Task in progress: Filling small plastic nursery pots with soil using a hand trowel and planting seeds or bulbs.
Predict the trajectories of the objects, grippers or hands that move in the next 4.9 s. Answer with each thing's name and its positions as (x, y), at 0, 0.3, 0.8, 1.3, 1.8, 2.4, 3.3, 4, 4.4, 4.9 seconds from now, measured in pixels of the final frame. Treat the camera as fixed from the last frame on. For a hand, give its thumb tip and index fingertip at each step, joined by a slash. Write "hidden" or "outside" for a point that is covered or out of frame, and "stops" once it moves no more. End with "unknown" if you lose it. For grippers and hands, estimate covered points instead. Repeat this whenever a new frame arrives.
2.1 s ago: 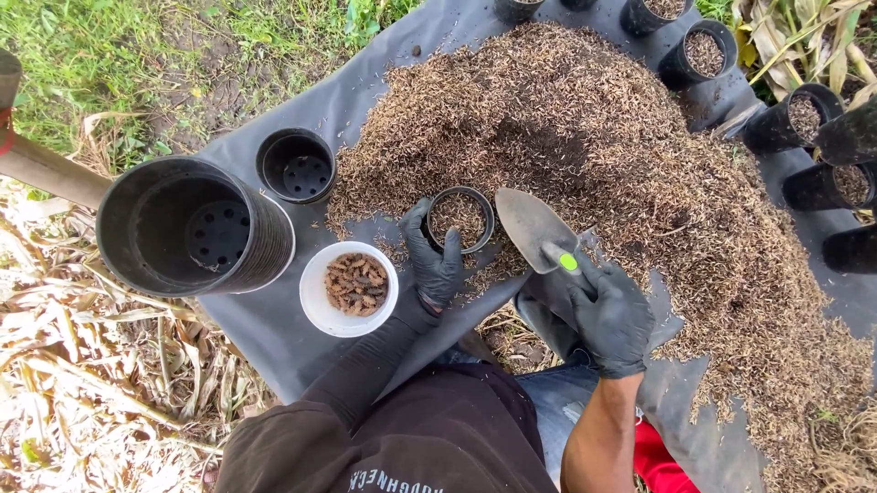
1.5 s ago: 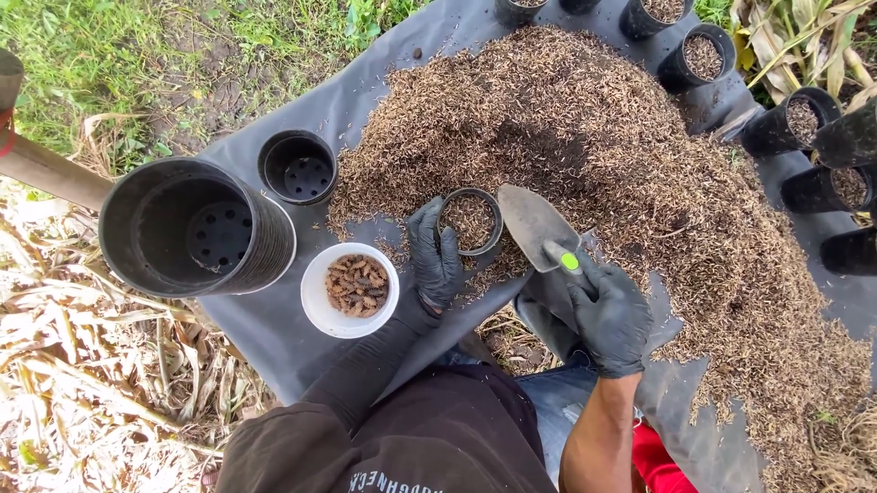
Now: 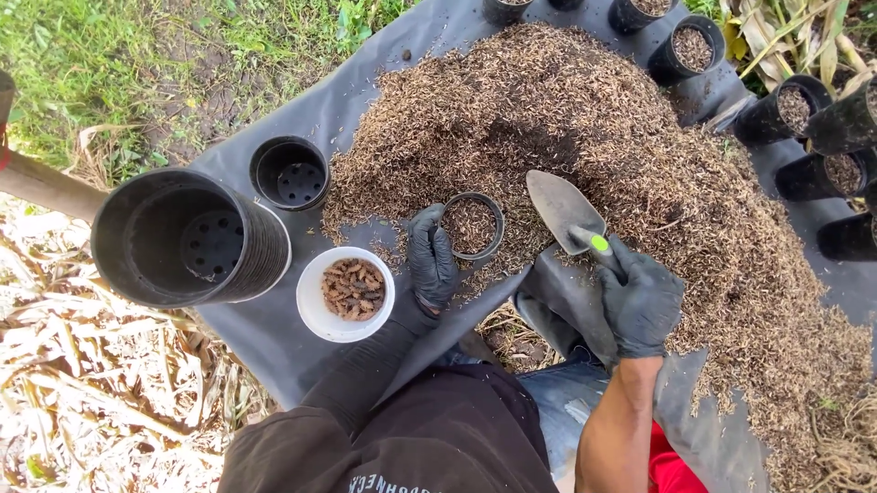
hand trowel with green and black handle: (584, 233) (614, 250) (623, 263) (623, 263) (623, 263) (619, 263) (561, 222) (556, 260) (552, 257) (582, 256)
left hand: (437, 230)/(440, 212) (439, 230)/(438, 210) (441, 230)/(439, 209) (445, 229)/(442, 209) (444, 229)/(440, 209) (443, 230)/(440, 209) (441, 229)/(439, 208) (433, 231)/(437, 209) (436, 231)/(437, 209) (449, 233)/(457, 216)
right hand: (598, 270)/(607, 235) (624, 286)/(637, 258) (566, 254)/(570, 242) (508, 224)/(510, 223) (535, 272)/(541, 276) (628, 307)/(652, 275) (582, 259)/(585, 229) (598, 301)/(589, 277) (582, 282)/(589, 263) (612, 291)/(621, 273)

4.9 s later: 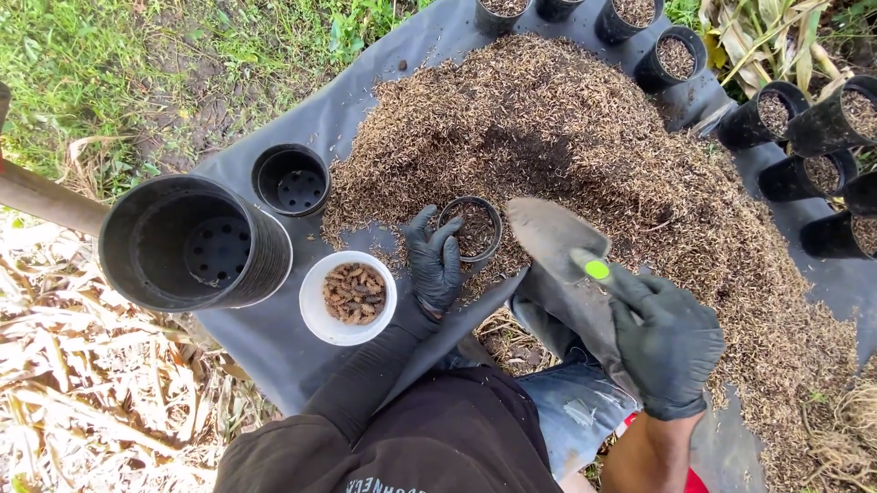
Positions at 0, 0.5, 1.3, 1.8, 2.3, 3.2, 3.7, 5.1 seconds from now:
hand trowel with green and black handle: (580, 256) (611, 259) stops
left hand: (449, 236)/(457, 219) (455, 241)/(463, 233) (482, 217)/(477, 201) (479, 203)/(475, 204) (471, 170)/(470, 172) (439, 118)/(433, 119) (476, 106)/(465, 122) (433, 25)/(428, 56)
right hand: (609, 289)/(618, 271) (624, 297)/(639, 273) stops

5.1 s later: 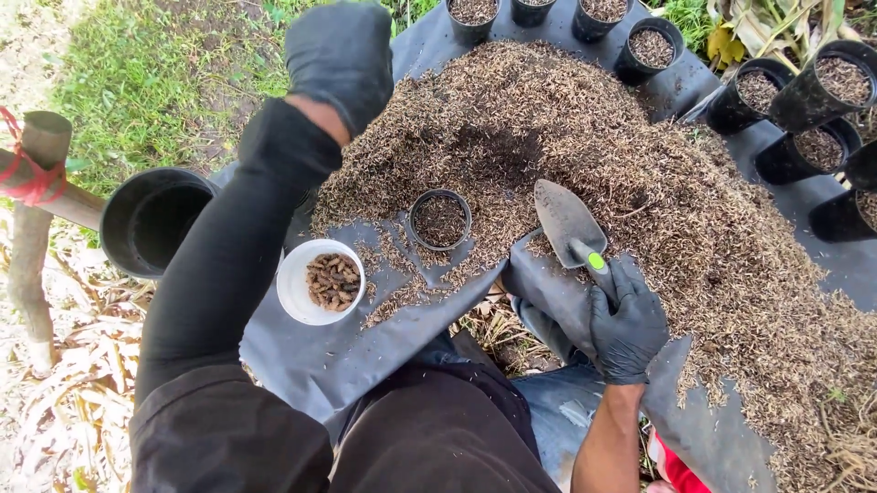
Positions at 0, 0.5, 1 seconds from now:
left hand: (369, 32)/(368, 59) (523, 304)/(509, 252) (517, 280)/(484, 239)

